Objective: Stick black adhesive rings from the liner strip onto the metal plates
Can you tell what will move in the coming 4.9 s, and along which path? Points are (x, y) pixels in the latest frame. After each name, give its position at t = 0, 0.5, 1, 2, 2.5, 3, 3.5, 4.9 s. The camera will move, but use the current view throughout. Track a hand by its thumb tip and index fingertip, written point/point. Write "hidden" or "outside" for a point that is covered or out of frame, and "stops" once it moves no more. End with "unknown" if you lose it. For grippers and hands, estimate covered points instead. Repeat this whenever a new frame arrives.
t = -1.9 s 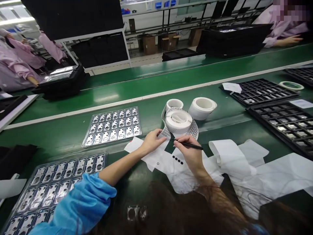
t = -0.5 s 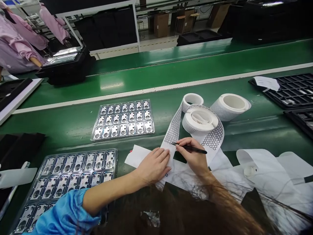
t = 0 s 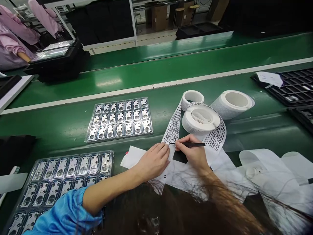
black tweezers: (190, 144) (188, 143) (188, 143) (188, 143) (189, 144) (188, 144) (189, 144) outside
left hand: (170, 160)/(170, 150) (170, 159)/(170, 149) (170, 160)/(170, 149) (170, 160)/(170, 149) (170, 160)/(171, 150) (170, 160)/(171, 150) (171, 159)/(171, 150) outside
right hand: (175, 141)/(180, 143) (173, 140)/(179, 143) (173, 140)/(179, 143) (173, 140)/(179, 144) (173, 140)/(180, 144) (172, 141)/(179, 144) (173, 141)/(179, 144) outside

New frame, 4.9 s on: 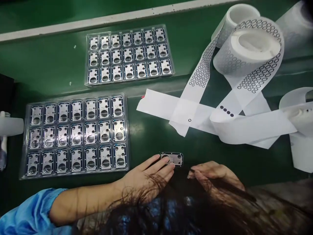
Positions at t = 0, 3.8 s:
left hand: (161, 178)/(171, 172) (166, 178)/(178, 168)

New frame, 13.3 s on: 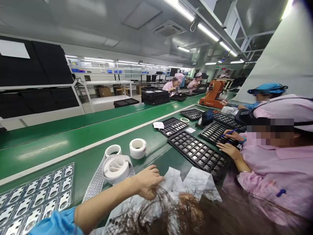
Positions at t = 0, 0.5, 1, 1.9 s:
black tweezers: hidden (181, 212) (192, 212) (184, 200)
left hand: (153, 190)/(162, 182) (147, 205)/(146, 208) (168, 199)/(168, 200) (163, 195)/(165, 194)

